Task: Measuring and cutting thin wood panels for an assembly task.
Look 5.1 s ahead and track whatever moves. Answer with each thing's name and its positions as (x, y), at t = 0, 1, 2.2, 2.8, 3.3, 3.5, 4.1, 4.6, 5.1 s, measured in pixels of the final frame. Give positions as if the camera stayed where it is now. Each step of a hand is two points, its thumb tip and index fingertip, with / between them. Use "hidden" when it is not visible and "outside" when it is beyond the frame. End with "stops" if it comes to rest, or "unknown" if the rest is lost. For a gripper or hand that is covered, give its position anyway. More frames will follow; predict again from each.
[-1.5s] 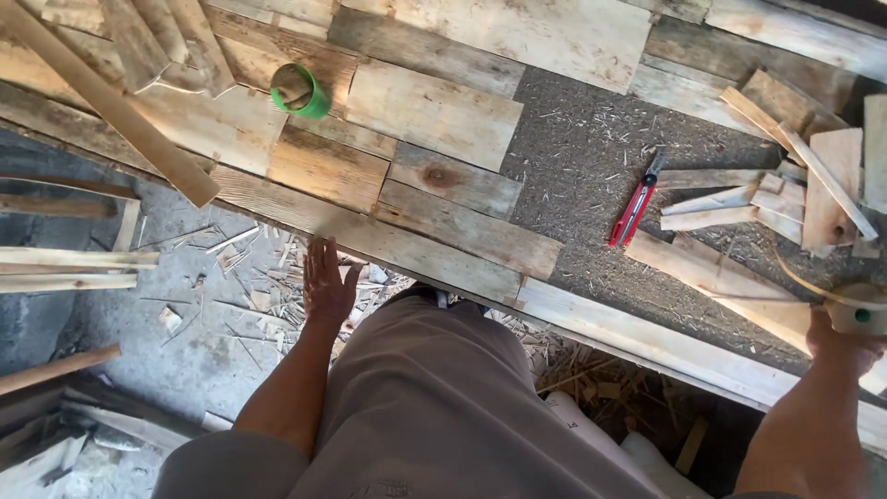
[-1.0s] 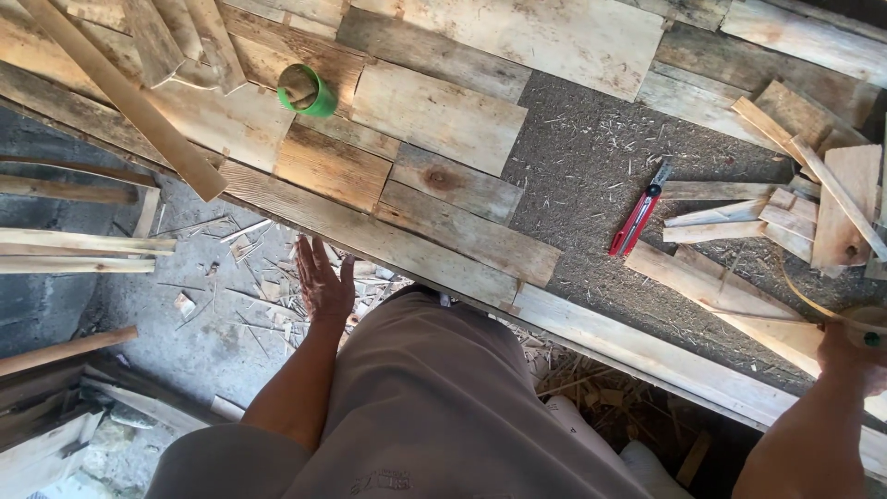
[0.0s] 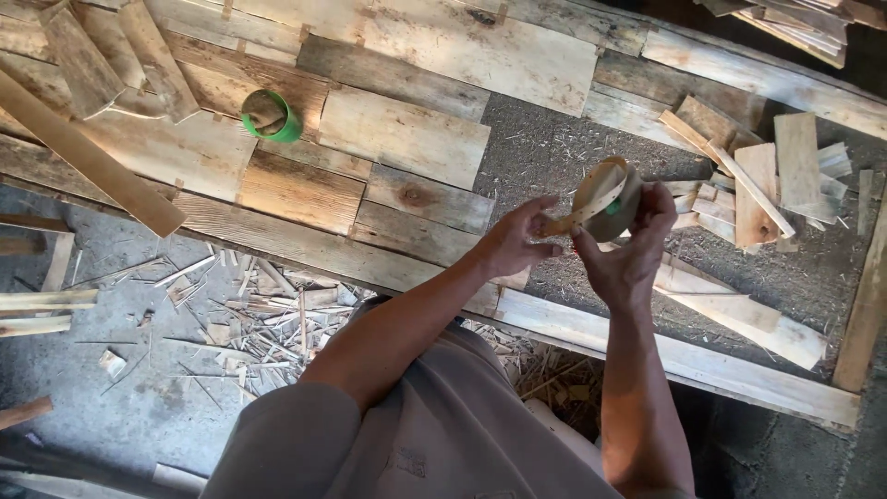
roll of brown paper tape: (610, 202) (553, 187) stops
red utility knife: hidden (610, 196) (534, 254) (489, 254) (488, 252) (483, 250) (483, 251) (505, 253) (499, 253)
left hand: (559, 252)/(553, 195) (437, 234)/(440, 231) (452, 233)/(458, 220) (446, 237)/(460, 219) (445, 237)/(458, 219) (445, 237)/(458, 219) (442, 231)/(452, 213) (440, 215)/(442, 212) (456, 233)/(462, 226)
right hand: (575, 228)/(653, 188) (570, 205)/(592, 190) (540, 264)/(535, 246) (492, 268)/(488, 248) (492, 267)/(485, 247) (495, 267)/(483, 247) (496, 274)/(484, 249) (510, 276)/(510, 253) (504, 275)/(502, 251)

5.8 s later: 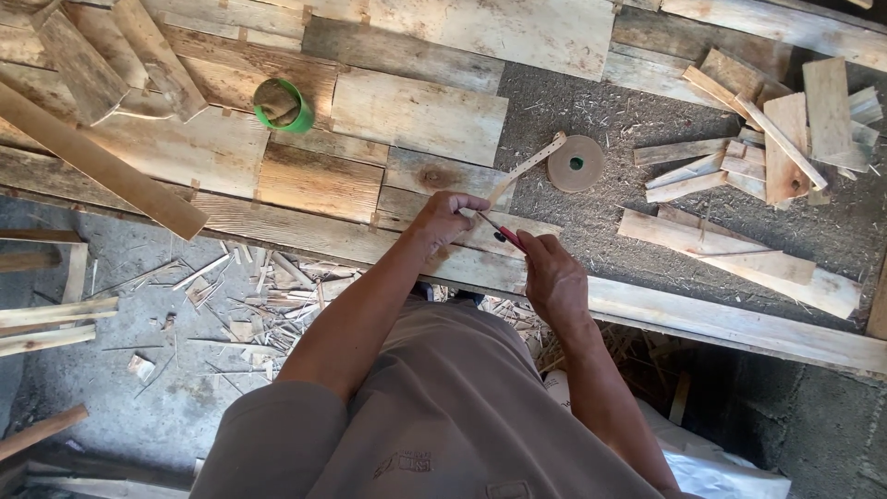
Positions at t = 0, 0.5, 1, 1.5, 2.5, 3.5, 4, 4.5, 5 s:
red utility knife: (509, 236) (504, 236) (520, 240) (528, 239) (516, 238) (528, 242) (530, 239) (525, 242) (518, 240)
left hand: (471, 227)/(487, 207) (472, 227)/(486, 209) (459, 209)/(466, 201) (482, 218)/(487, 209) (488, 226)/(495, 208) (469, 204)/(476, 200) (492, 216)/(492, 208) (486, 232)/(503, 210) (484, 230)/(502, 209)
right hand: (529, 255)/(523, 233) (530, 256)/(515, 233) (533, 262)/(530, 235) (546, 260)/(542, 238) (536, 259)/(527, 235) (550, 264)/(543, 239) (547, 259)/(543, 238) (547, 262)/(537, 240) (542, 257)/(531, 235)

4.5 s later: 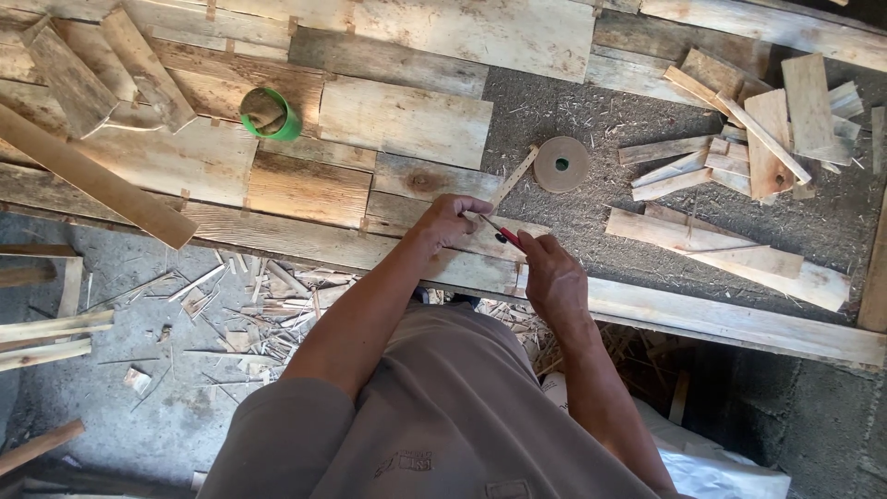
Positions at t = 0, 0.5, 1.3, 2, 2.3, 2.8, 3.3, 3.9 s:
red utility knife: (511, 238) (505, 236) (511, 239) (515, 237) (511, 235) (506, 236) (503, 235) (581, 219)
left hand: (474, 231)/(490, 209) (472, 230)/(488, 208) (456, 205)/(463, 201) (481, 222)/(488, 210) (476, 229)/(489, 205) (473, 233)/(489, 207) (470, 231)/(489, 206) (425, 211)/(431, 194)
right hand: (534, 257)/(524, 235) (529, 252)/(517, 231) (533, 260)/(523, 234) (536, 256)/(529, 233) (533, 255)/(523, 232) (530, 254)/(519, 233) (526, 253)/(513, 231) (585, 236)/(587, 231)

